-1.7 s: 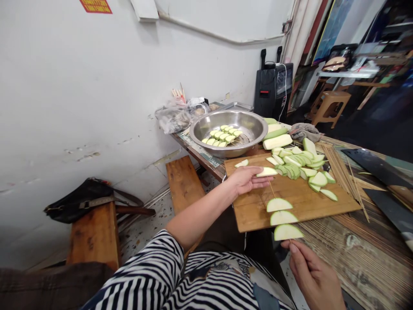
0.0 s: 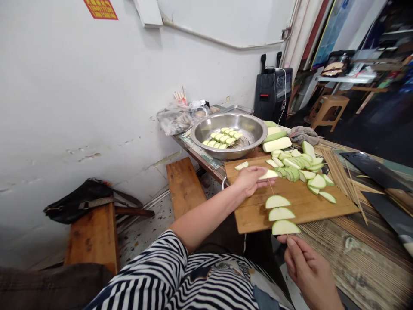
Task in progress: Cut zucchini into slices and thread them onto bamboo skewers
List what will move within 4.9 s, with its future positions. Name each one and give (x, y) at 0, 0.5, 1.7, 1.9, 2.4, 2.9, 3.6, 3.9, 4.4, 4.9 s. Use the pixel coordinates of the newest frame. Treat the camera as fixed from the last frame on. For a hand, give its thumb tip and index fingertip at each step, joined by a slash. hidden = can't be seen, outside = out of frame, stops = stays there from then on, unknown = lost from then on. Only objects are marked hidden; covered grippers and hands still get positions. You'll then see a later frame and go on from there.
right hand: (285, 240)/(277, 238) (291, 235)/(284, 240) (292, 247)/(283, 248) (293, 247)/(284, 248) (287, 242)/(279, 241) (288, 240)/(280, 242) (285, 240)/(279, 239) (290, 234)/(285, 241) (285, 241)/(282, 236) (287, 239)/(281, 236)

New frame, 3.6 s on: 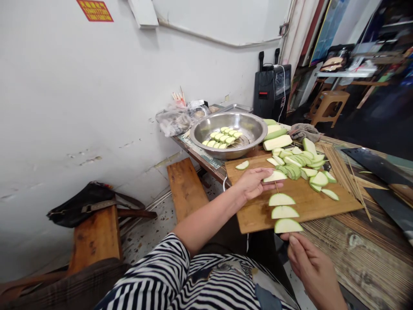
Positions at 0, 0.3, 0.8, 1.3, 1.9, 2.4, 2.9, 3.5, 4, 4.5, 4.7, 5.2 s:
bamboo skewer with zucchini slices: (285, 212) (285, 211) (286, 211) (286, 210) (286, 209) (285, 212) (279, 220) (279, 219) (281, 212) stops
half-moon zucchini slice: (275, 176) (275, 175) (276, 175) (275, 175) (273, 172) (269, 177) (267, 181) (268, 182) (273, 186) stops
left hand: (272, 172)/(276, 171) (272, 171)/(277, 169) (272, 171)/(277, 170) (272, 171)/(276, 169) (268, 168)/(278, 167) (264, 169)/(277, 169) (268, 174)/(276, 176) (269, 175)/(276, 178) (273, 178)/(281, 180) (283, 187)/(284, 190) stops
right hand: (288, 239)/(282, 238) (293, 233)/(288, 240) (289, 240)/(285, 235) (290, 238)/(284, 235) (295, 239)/(291, 229) (292, 241)/(289, 231) (285, 247)/(277, 247) (284, 245)/(276, 245) (286, 240)/(278, 238) stops

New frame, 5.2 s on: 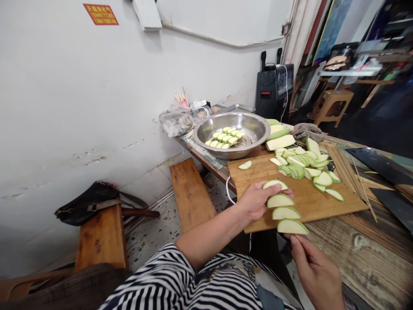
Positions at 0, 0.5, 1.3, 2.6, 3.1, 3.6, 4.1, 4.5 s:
bamboo skewer with zucchini slices: (285, 214) (287, 216) (290, 208) (290, 212) (282, 204) (279, 197) (283, 195) (278, 195)
half-moon zucchini slice: (275, 185) (278, 185) (280, 175) hidden (271, 175) (269, 176) (276, 172) (270, 173)
left hand: (285, 185)/(287, 187) (288, 186)/(290, 187) (300, 197)/(300, 200) (292, 194)/(295, 199) (299, 203)/(298, 207) (287, 195)/(290, 196) (295, 204)/(300, 210) (300, 211)/(297, 214)

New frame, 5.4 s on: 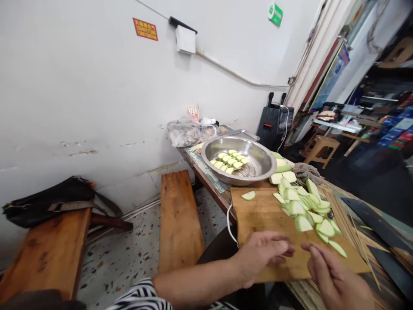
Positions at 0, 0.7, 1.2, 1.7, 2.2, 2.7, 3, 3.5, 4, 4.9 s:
bamboo skewer with zucchini slices: (297, 210) (231, 165) stops
thin bamboo skewer: hidden hidden hidden hidden (356, 238) (403, 303) (339, 268) (293, 250) (297, 262) (296, 263)
half-moon zucchini slice: (326, 228) (326, 228) (326, 228) (326, 228) (326, 228) (326, 232) (327, 235) (300, 249) (279, 223) (279, 225)
left hand: (290, 242)/(291, 241) (233, 212)/(241, 214) (244, 228)/(249, 225) (283, 258)/(284, 252) (331, 248)/(330, 238) (333, 232)/(329, 229) (326, 234)/(328, 228) (306, 242)/(302, 236) (277, 217)/(285, 221) (278, 218)/(283, 221)
right hand: (307, 255)/(302, 245) (235, 169)/(236, 167) (285, 170)/(285, 172) unknown

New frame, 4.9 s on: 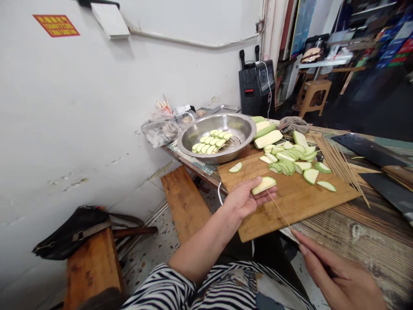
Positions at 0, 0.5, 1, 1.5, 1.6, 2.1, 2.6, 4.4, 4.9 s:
thin bamboo skewer: (281, 214) (282, 215) (282, 216) (281, 216) (281, 217) (276, 215) (275, 214) hidden (391, 253)
half-moon zucchini slice: (264, 185) (265, 187) (268, 188) (269, 190) (269, 189) (266, 188) (264, 187) hidden (388, 240)
left hand: (261, 179)/(266, 180) (262, 179)/(267, 182) (267, 180)/(265, 184) (269, 182)/(268, 185) (268, 181)/(267, 185) (265, 180)/(264, 183) (262, 179)/(262, 182) (321, 182)/(309, 170) (321, 190)/(310, 172)
right hand: (303, 251)/(291, 234) (303, 252)/(291, 236) (300, 248)/(291, 232) (292, 232)/(283, 238) (292, 229)/(284, 238) (281, 229)/(277, 225) (280, 220)/(274, 227) unknown

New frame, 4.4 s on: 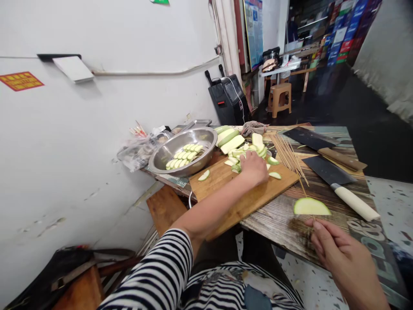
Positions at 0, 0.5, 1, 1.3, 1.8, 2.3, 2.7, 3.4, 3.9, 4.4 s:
thin bamboo skewer: hidden (310, 218) (287, 211) (256, 213) (251, 212) (243, 210) (243, 209) stops
half-moon zucchini slice: hidden (310, 208) (287, 211) (256, 213) (254, 215) (249, 220) stops
half-moon zucchini slice: hidden hidden (244, 179) (241, 185) (228, 175) (221, 177) (221, 177) (223, 177) stops
left hand: (269, 173)/(260, 164) (271, 179)/(262, 166) (246, 185)/(245, 176) (238, 187)/(239, 181) (226, 175)/(225, 172) (219, 175)/(221, 174) stops

